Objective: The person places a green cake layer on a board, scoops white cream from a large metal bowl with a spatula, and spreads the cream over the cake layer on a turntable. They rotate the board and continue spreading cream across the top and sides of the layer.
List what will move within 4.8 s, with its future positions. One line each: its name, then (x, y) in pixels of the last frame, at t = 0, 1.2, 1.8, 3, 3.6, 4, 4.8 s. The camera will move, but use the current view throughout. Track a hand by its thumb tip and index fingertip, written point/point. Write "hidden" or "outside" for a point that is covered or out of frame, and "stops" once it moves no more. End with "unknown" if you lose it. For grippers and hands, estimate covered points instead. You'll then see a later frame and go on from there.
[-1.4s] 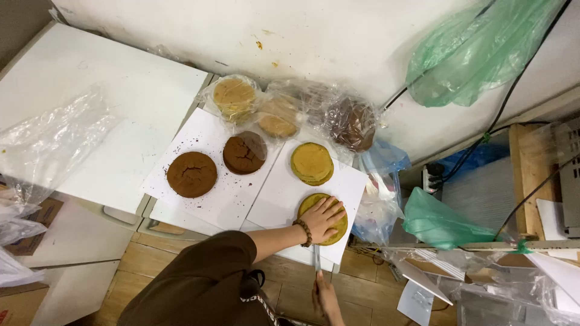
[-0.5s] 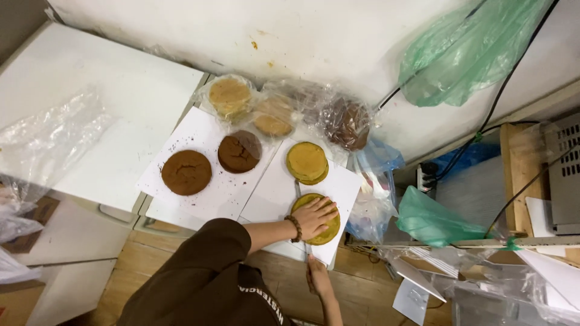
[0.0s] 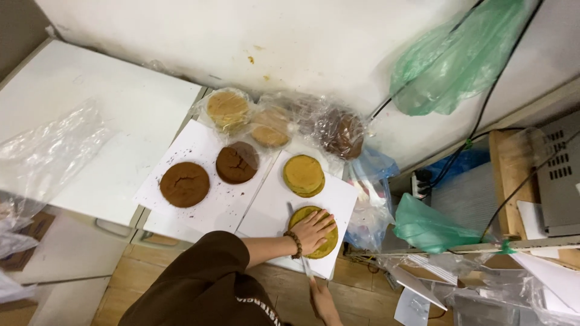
long knife with wooden handle: (303, 256) (274, 242) (258, 211) stops
round green cake layer: (314, 232) (314, 232) (314, 232) (323, 180) outside outside outside
left hand: (326, 240)/(335, 223) (288, 225)/(292, 215) (254, 221)/(257, 208) (324, 169)/(321, 164) outside outside outside
right hand: (312, 279)/(311, 297) (276, 270)/(282, 254) (273, 261)/(286, 249) outside outside outside outside

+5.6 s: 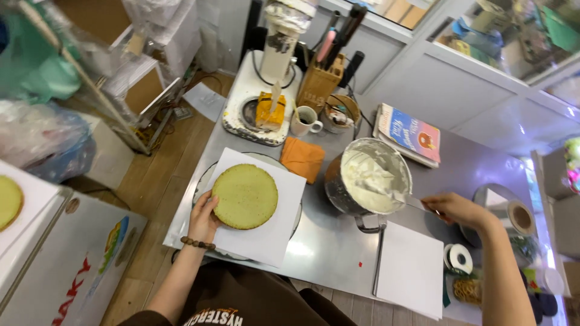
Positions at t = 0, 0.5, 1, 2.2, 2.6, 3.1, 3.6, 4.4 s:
round green cake layer: (245, 197) (214, 184) (225, 184) (248, 208) (248, 216) stops
pink-handled icing spatula: (420, 205) (278, 224) (293, 222) (260, 174) (171, 200) (191, 197) (187, 195) (186, 192)
pastry brush: (297, 112) (297, 112) (297, 112) hidden (300, 124) (315, 124) (327, 124) (267, 232)
left hand: (213, 198)/(218, 189) (179, 194)/(184, 187) (191, 190)/(195, 182) (270, 228)/(268, 223) (201, 224)/(210, 229) (211, 226)/(216, 229) (208, 224)/(213, 226) (208, 223)/(211, 227)
right hand: (429, 205)/(420, 204) (293, 241)/(286, 225) (312, 243)/(303, 228) (270, 190)/(270, 170) (289, 124)/(299, 116) (307, 119)/(313, 120) (331, 111)/(334, 115) (274, 232)/(274, 229)

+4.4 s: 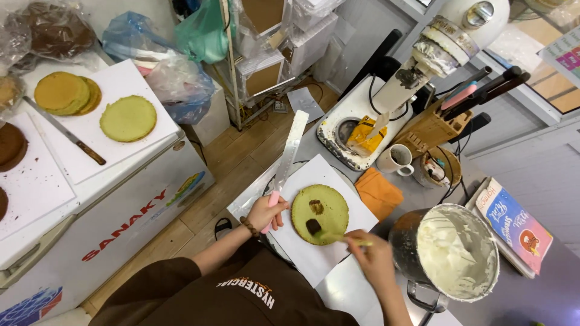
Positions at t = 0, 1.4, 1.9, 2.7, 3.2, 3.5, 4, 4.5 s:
pastry brush: (338, 236) (418, 158) (426, 172) (329, 234) (363, 218) (340, 202) (404, 166) (402, 151)
left hand: (287, 204)/(286, 208) (290, 205)/(289, 209) (289, 203)/(289, 207) (285, 203)/(286, 207) (285, 203)/(286, 207) (286, 204)/(287, 207) (286, 204)/(288, 207) (299, 219)/(302, 223)
right hand: (348, 240)/(348, 237) (422, 151)/(433, 162) (441, 165)/(442, 170) (339, 236)/(341, 235) (378, 217)/(381, 221) (349, 198)/(349, 200) (422, 156)/(414, 162) (362, 196)/(363, 182)

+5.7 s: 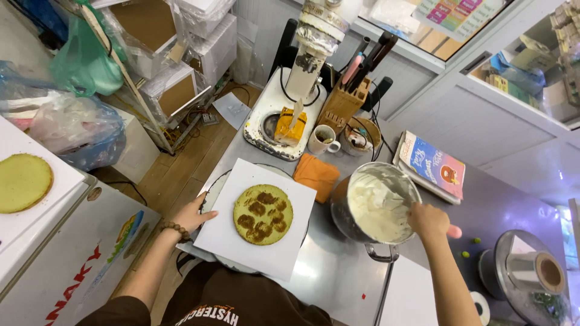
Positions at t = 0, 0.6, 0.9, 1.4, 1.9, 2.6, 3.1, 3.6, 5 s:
pink-handled icing spatula: (412, 216) (364, 209) (375, 216) (340, 261) (279, 243) (280, 242) (291, 239) (293, 237) (416, 202)
square white cake board: (256, 219) (256, 219) (256, 219) (256, 219) (256, 219) (256, 219) (256, 219) (257, 219) (285, 225)
round metal cake turntable: (255, 218) (255, 218) (255, 218) (255, 218) (255, 218) (255, 218) (255, 218) (258, 216) (287, 223)
orange cloth: (316, 175) (316, 175) (316, 175) (315, 181) (308, 181) (312, 142) (109, 122) (194, 220) (196, 221)
large metal bowl of cream: (376, 205) (354, 203) (355, 206) (374, 194) stops
left hand: (217, 213)/(205, 192) (288, 209)/(286, 175) (316, 214)/(310, 187) (314, 159)/(317, 154) (313, 178)/(308, 178) (306, 126)/(304, 127) (88, 118)/(101, 100) (219, 213)/(203, 211) (248, 243)/(239, 199)
right hand: (410, 213)/(417, 215) (363, 211)/(370, 209) (380, 223)/(383, 229) (352, 288)/(348, 269) (289, 263)/(284, 247) (291, 265)/(290, 249) (303, 262)/(302, 246) (303, 257)/(302, 243) (412, 194)/(416, 196)

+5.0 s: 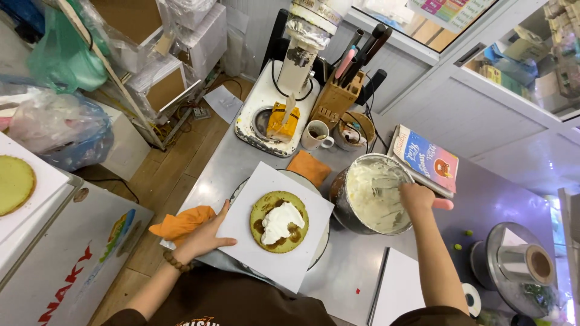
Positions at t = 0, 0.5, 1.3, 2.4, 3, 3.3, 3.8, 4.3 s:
pink-handled icing spatula: (406, 197) (384, 200) (303, 239) (296, 246) (304, 250) (385, 207) (372, 189) (393, 187)
left hand: (235, 243)/(225, 199) (233, 242)/(225, 197) (238, 217)/(228, 195) (235, 219)/(224, 197) stops
right hand: (403, 188)/(406, 190) (384, 199)/(384, 200) (310, 265)/(309, 242) (308, 263)/(307, 248) (314, 269)/(312, 253) (407, 233)/(401, 220) (368, 189)/(369, 191) (398, 194)/(396, 192)

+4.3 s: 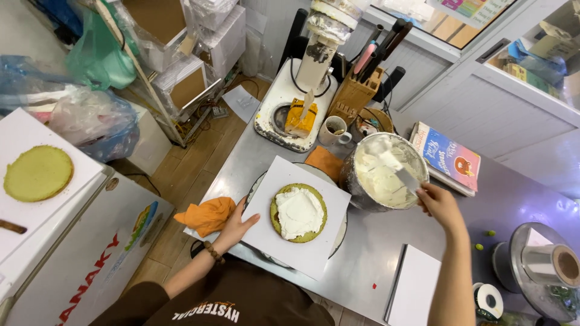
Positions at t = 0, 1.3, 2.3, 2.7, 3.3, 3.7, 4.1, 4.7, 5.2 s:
pink-handled icing spatula: (413, 185) (322, 234) (324, 237) (333, 236) (299, 244) (348, 266) (331, 258) (321, 264) (323, 244)
left hand: (259, 215)/(249, 195) (256, 219)/(244, 198) (256, 220)/(242, 200) (255, 221)/(241, 200) (255, 221)/(240, 201) (254, 227)/(244, 211) (266, 252)/(263, 245) (249, 213)/(249, 208) (246, 202)/(246, 197)
right hand: (418, 191)/(416, 189) (334, 254)/(329, 240) (337, 259)/(334, 244) (338, 253)/(338, 242) (310, 263)/(305, 251) (345, 290)/(342, 276) (334, 276)/(331, 263) (340, 281)/(335, 263) (340, 265)/(335, 252)

